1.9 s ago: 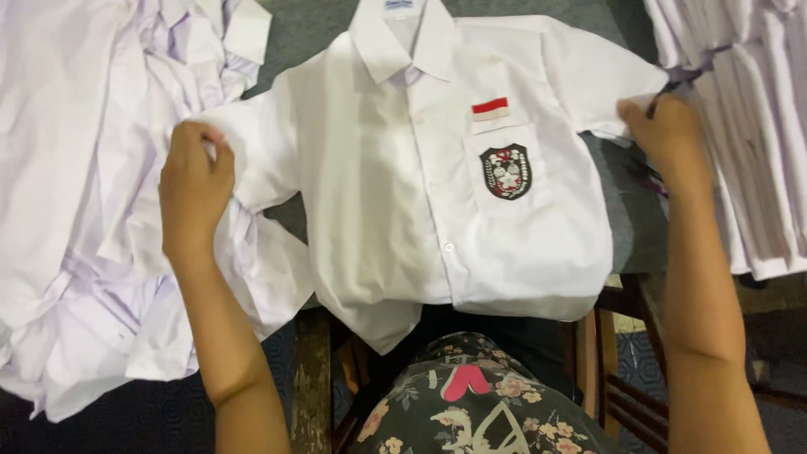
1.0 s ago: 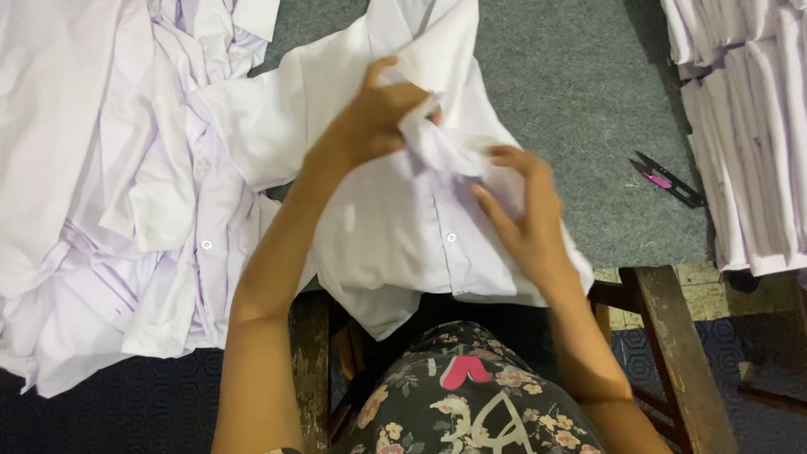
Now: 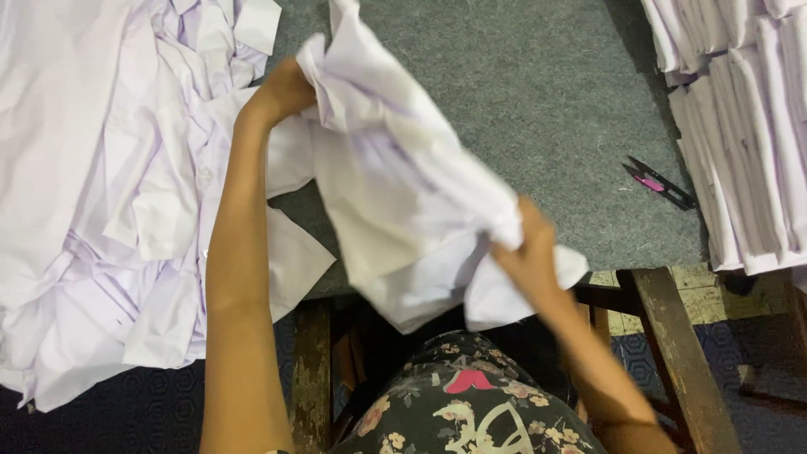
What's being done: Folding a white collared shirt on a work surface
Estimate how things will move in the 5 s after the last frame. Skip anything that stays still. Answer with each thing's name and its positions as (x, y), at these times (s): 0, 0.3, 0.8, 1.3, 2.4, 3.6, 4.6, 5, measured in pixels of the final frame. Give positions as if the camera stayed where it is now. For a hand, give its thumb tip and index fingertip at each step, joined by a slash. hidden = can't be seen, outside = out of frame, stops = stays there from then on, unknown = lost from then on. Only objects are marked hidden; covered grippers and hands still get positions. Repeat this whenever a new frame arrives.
white collared short-sleeved shirt: (410, 183) (481, 56) (430, 10) (424, 75) (433, 134) (424, 143) (419, 155) (422, 154)
left hand: (323, 99)/(323, 90) (310, 22)/outside (302, 48)/outside (269, 224)/(272, 215) (273, 228)/(239, 219) (309, 318)/(321, 296) (303, 325)/(321, 304) (304, 325)/(323, 302)
right hand: (488, 232)/(500, 212) (547, 54)/(572, 38) (532, 40)/(518, 8) (649, 126)/(626, 111) (427, 257)/(425, 254) (389, 370)/(381, 360) (385, 371)/(404, 359) (390, 335)/(377, 338)

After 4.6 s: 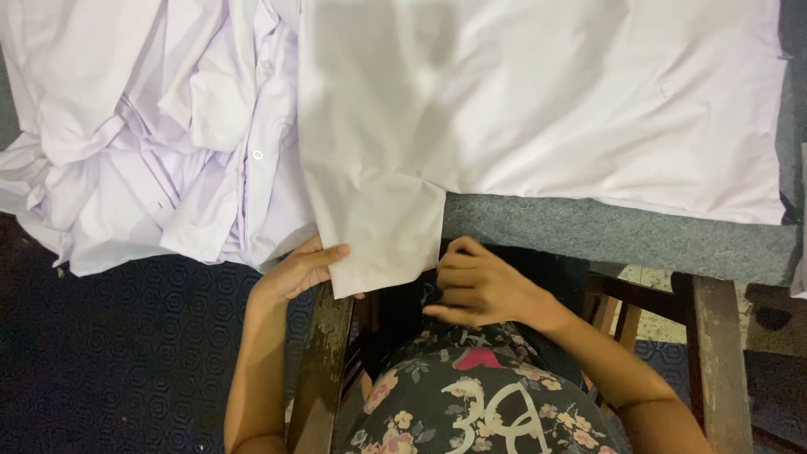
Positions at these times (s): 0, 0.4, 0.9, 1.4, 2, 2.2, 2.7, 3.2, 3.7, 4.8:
white collared short-sleeved shirt: (511, 88) (512, 88) (517, 82) (519, 76) (525, 77) (520, 72) (519, 94) (521, 105) (536, 96) (536, 96)
left hand: (341, 247)/(361, 231) (341, 247)/(363, 229) (340, 244)/(364, 222) (328, 247)/(340, 226) (302, 133)/(302, 154) (335, 147)/(317, 162) (309, 201)/(293, 163) (314, 181)/(301, 207) (316, 153)/(310, 157) (438, 100)/(430, 50)
right hand: (423, 309)/(442, 302) (433, 275)/(420, 275) (454, 259)/(432, 250) (604, 213)/(613, 222) (771, 205)/(771, 221) (782, 200)/(787, 213) (806, 226)/(806, 211) (767, 233)/(793, 231) (801, 221)/outside (772, 134)/(804, 103)

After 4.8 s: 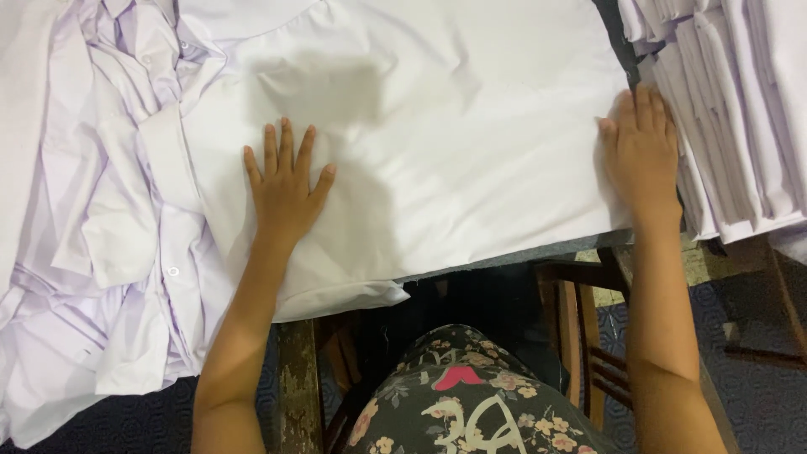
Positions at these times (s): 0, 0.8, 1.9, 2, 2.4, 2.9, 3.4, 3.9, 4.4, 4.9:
white collared short-sleeved shirt: (416, 139) (420, 134) (399, 122) stops
left hand: (331, 168)/(310, 128) outside/(185, 21) (264, 1)/outside (299, 15)/(287, 2) (306, 55)/(296, 22) (302, 54)/(289, 18) (306, 55)/(293, 16) (303, 53)/(292, 15) (299, 50)/(284, 14) (297, 48)/(284, 13)
right hand: (609, 119)/(625, 87) outside (432, 6)/outside (347, 56)/(341, 51) (375, 69)/(362, 43) outside outside outside (324, 63)/(310, 37) outside

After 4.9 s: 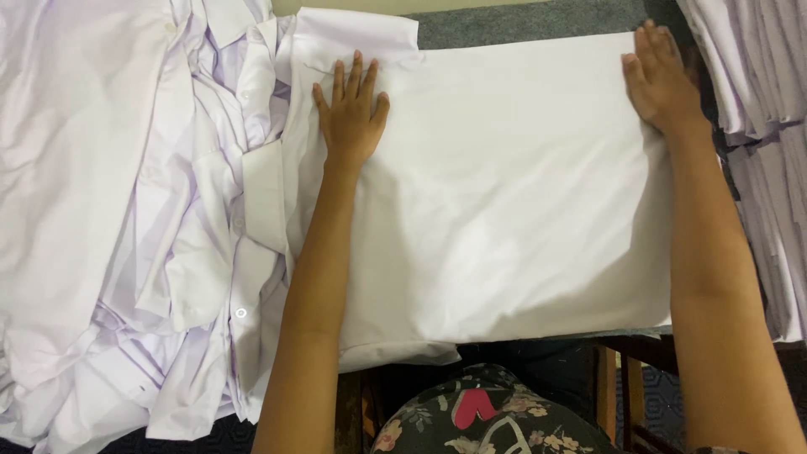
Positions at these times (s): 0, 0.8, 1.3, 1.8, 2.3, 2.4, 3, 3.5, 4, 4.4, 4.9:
left hand: (382, 95)/(374, 60) (382, 95)/(375, 61) (399, 95)/(396, 55) (523, 183)/(536, 147) stops
right hand: (624, 54)/(638, 27) (583, 153)/(576, 122) (634, 145)/(641, 108) (689, 174)/(695, 149) (667, 175)/(676, 153) (703, 168)/(712, 156) (686, 151)/(704, 123) (620, 80)/(618, 52) (640, 72)/(635, 49) (626, 73)/(632, 38) (630, 69)/(633, 38)

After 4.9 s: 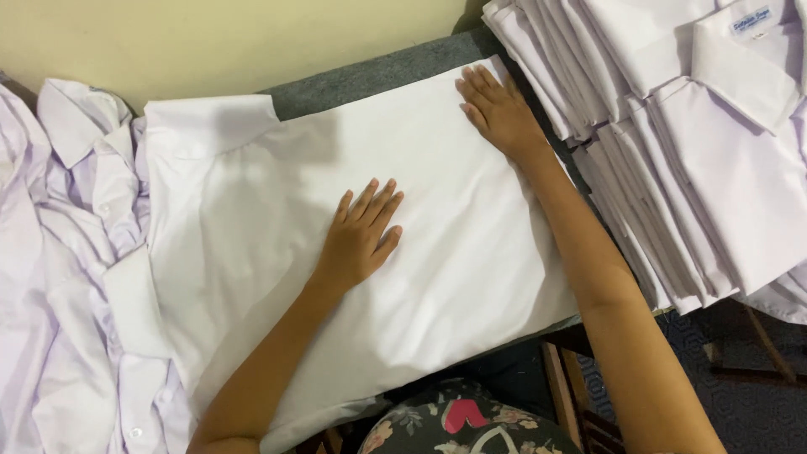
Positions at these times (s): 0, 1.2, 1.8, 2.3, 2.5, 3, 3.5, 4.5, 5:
left hand: (397, 228)/(401, 195) (504, 277)/(509, 231) (508, 244)/(525, 210) (469, 321)/(486, 280) (466, 308)/(483, 268) (467, 294)/(479, 251) (454, 212)/(448, 172) (405, 113)/(394, 84) (395, 123)/(386, 90)
right hand: (467, 104)/(464, 75) (515, 277)/(517, 236) (575, 292)/(586, 252) (594, 266)/(605, 263) (482, 344)/(476, 309) (567, 298)/(570, 271) (521, 189)/(516, 163) (403, 129)/(397, 95) (470, 83)/(475, 56)

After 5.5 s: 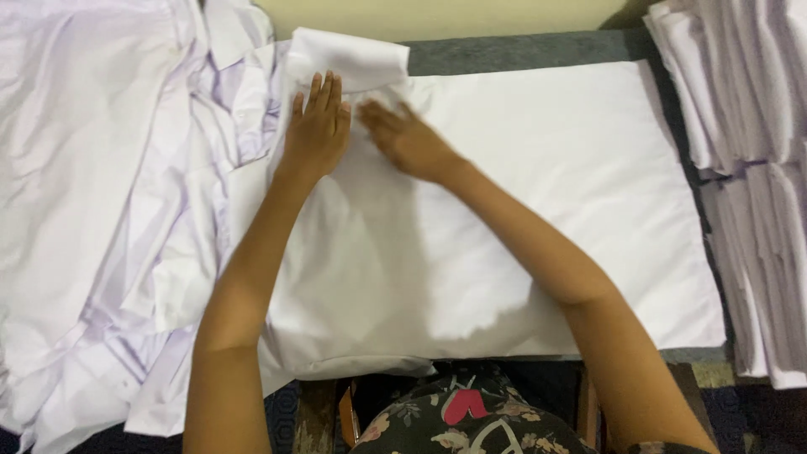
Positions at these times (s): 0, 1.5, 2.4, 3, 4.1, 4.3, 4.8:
left hand: (346, 106)/(337, 76) (274, 92)/(281, 76) (318, 114)/(330, 91) (327, 101)/(298, 64) (352, 124)/(350, 92) (353, 124)/(350, 94) (360, 123)/(362, 89)
right hand: (379, 135)/(366, 116) (426, 69)/(418, 68) (434, 63)/(426, 67) (445, 58)/(437, 51) (381, 130)/(382, 116) (383, 127)/(385, 125) (473, 75)/(469, 40)

